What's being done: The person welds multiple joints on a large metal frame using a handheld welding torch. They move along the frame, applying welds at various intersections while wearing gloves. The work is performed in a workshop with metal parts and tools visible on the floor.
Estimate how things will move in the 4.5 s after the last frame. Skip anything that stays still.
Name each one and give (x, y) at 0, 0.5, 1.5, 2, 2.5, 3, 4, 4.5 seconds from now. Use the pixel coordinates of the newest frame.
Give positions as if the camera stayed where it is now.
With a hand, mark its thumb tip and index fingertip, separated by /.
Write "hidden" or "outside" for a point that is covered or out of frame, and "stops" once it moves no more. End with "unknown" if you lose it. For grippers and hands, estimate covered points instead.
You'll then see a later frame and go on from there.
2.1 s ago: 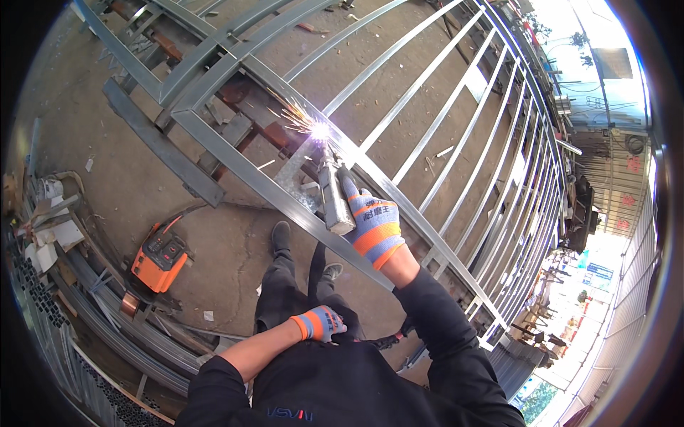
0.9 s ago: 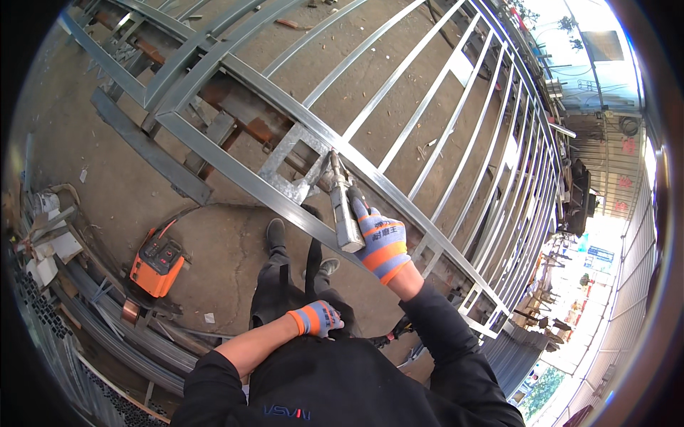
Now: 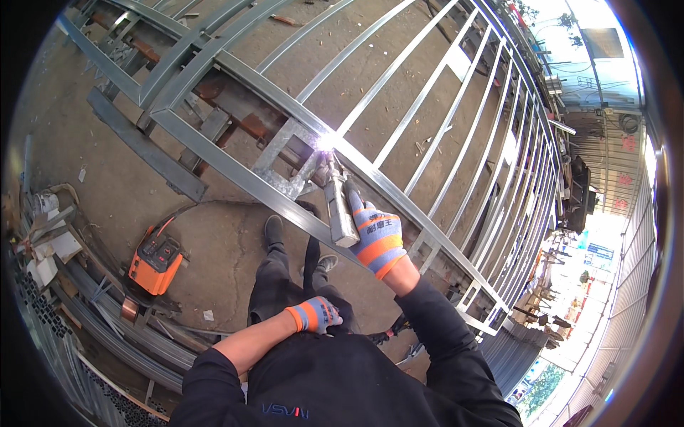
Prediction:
handheld welding torch: (339, 207) (342, 209) (323, 173) (323, 174) (322, 173) (325, 175) (363, 203) (359, 201)
black sleeved torch cable: (311, 266) (311, 267) (377, 325) (374, 325) (373, 326) (372, 327) (376, 339) (382, 337)
left hand: (326, 334)/(333, 322) (329, 334)/(333, 323) (309, 320)/(309, 315) (310, 317)/(310, 313) (304, 326)/(311, 312) (302, 328)/(312, 312) (326, 318)/(325, 316) (325, 315)/(326, 317)
right hand: (343, 234)/(350, 189) (344, 234)/(353, 190) (330, 198)/(318, 170) (330, 199)/(318, 167) (327, 196)/(310, 167) (328, 198)/(315, 170) (368, 228)/(358, 212) (367, 227)/(348, 204)

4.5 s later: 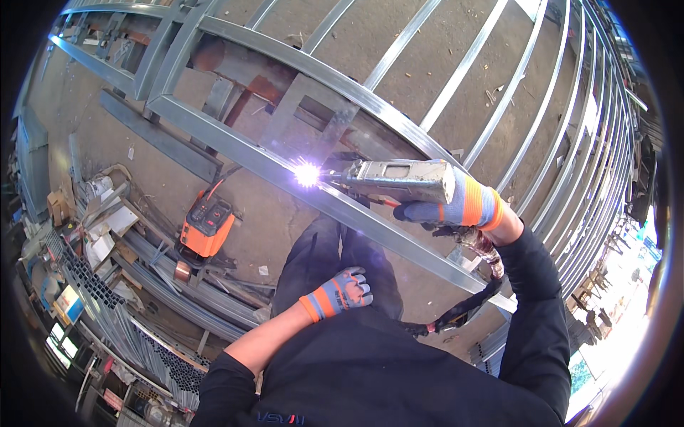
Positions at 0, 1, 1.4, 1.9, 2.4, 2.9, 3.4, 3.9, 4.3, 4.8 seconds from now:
handheld welding torch: (395, 181) (431, 191) (520, 255) (494, 265) (491, 263) (494, 261) (489, 260) (493, 263) stops
black sleeved torch cable: (417, 329) (412, 330) (447, 346) (461, 334) (463, 336) stops
left hand: (362, 296)/(362, 298) (366, 299)/(367, 299) (429, 318)/(434, 314) (451, 307)/(450, 305) (449, 306)/(447, 304) (451, 306)/(450, 305) (452, 308)/(451, 306) (451, 309)/(451, 307) (456, 318)/(445, 311) (455, 314)/(449, 308)
right hand: (403, 220)/(382, 184) (438, 229)/(423, 199) (515, 279)/(512, 257) (493, 286)/(489, 268) (489, 284)/(482, 264) (494, 283)/(485, 272) (491, 282)/(481, 267) (495, 286)/(486, 268) stops

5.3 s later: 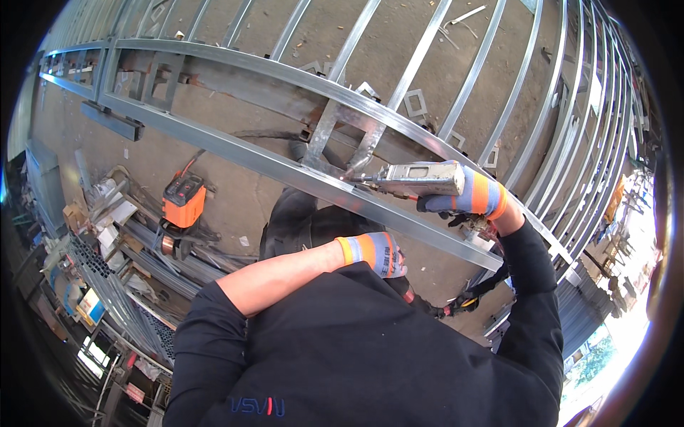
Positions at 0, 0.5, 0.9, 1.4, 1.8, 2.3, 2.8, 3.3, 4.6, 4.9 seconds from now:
handheld welding torch: (418, 179) (415, 185) (413, 184) (417, 185) (421, 187) (415, 197) (362, 171) (360, 170) (372, 175) (393, 192)
black sleeved torch cable: (417, 302) (421, 303) (423, 301) (423, 301) (424, 302) (417, 300) (396, 305) (392, 305) (393, 306) (399, 309)
left hand: (384, 276)/(390, 267) (384, 279)/(392, 267) (384, 278)/(395, 267) (385, 278)/(397, 268) (393, 276)/(397, 268) (394, 282)/(389, 272) (381, 302)/(372, 285) (377, 304)/(371, 288) (376, 300)/(369, 287) (379, 290)/(379, 285)
right hand: (426, 209)/(410, 188) (423, 215)/(410, 194) (423, 212)/(405, 193) (424, 215)/(409, 195) (428, 215)/(415, 200) (432, 220)/(418, 173) (381, 201)/(375, 156) (375, 199)/(372, 155) (383, 206)/(381, 161) (400, 222)/(403, 184)

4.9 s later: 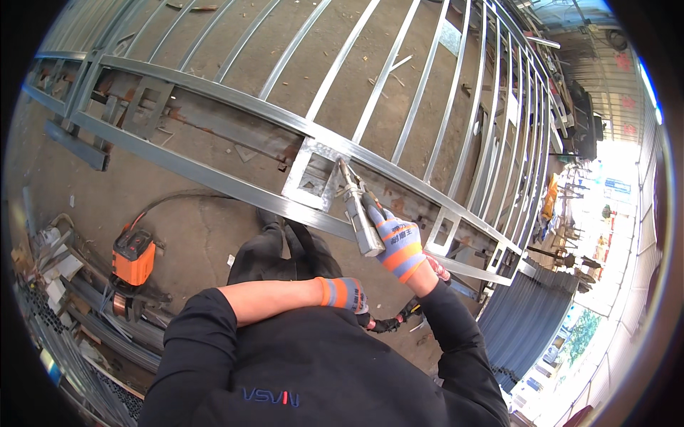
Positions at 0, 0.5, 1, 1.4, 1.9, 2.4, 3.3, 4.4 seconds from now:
handheld welding torch: (359, 213) (359, 212) (359, 212) (361, 213) (363, 213) (364, 214) (359, 205) (444, 244)
black sleeved torch cable: (381, 325) (379, 326) (377, 326) (377, 326) (377, 324) (394, 317) (393, 316) (440, 318)
left hand: (357, 313)/(354, 309) (366, 325)/(351, 312) (365, 325)/(353, 314) (364, 324)/(353, 313) (366, 325)/(354, 313) (368, 304)/(366, 301) (366, 298)/(366, 296) (430, 325)/(433, 311)
right hand: (369, 238)/(367, 205) (370, 238)/(369, 204) (369, 236)/(369, 203) (370, 236)/(369, 201) (371, 237)/(371, 203) (380, 238)/(373, 201) (370, 226)/(367, 186) (452, 261)/(450, 237)

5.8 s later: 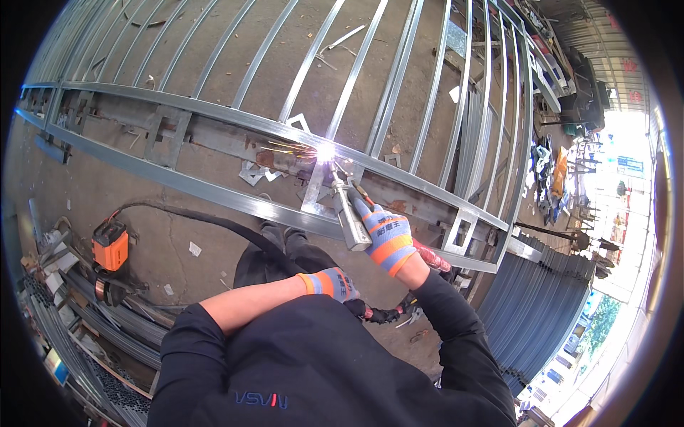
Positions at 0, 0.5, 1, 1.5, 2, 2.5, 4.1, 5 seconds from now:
handheld welding torch: (348, 212) (352, 213) (368, 223) (372, 221) (372, 220) (374, 219) (366, 209) (369, 211)
right hand: (362, 233)/(354, 195) (363, 234)/(359, 198) (378, 244)/(374, 210) (384, 243)/(378, 207) (380, 241)/(379, 210) (382, 241)/(380, 209) (384, 230)/(364, 209) (385, 229)/(361, 204)

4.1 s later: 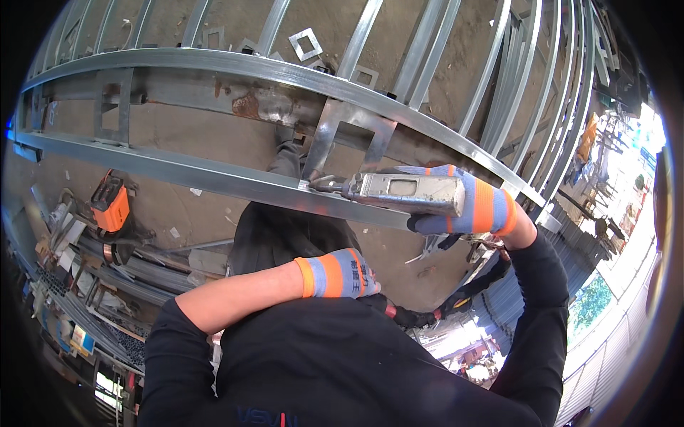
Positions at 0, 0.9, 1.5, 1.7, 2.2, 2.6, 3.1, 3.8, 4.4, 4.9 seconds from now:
handheld welding torch: (398, 192) (401, 193) (413, 190) (447, 188) (439, 202) (440, 198) (439, 198) (443, 200) (515, 199) (545, 227)
black sleeved torch cable: (391, 311) (397, 306) (399, 304) (406, 308) (425, 305) (425, 305) (426, 305) (424, 305) (415, 297) (464, 298)
left hand: (361, 289)/(361, 284) (366, 286)/(366, 282) (368, 287)/(367, 282) (373, 299)/(376, 286) (393, 305)/(395, 288) (392, 304)/(395, 287) (390, 305)/(396, 287) (390, 308)/(394, 288) (385, 299)/(387, 279) (443, 297)/(445, 283)
right hand: (419, 230)/(394, 189) (420, 223)/(391, 181) (438, 224)/(411, 180) (459, 226)/(435, 173) (456, 234)/(430, 191) (457, 228)/(431, 188) (458, 231)/(432, 190) (461, 232)/(438, 192) (516, 232)/(510, 200) (542, 252)/(541, 233)

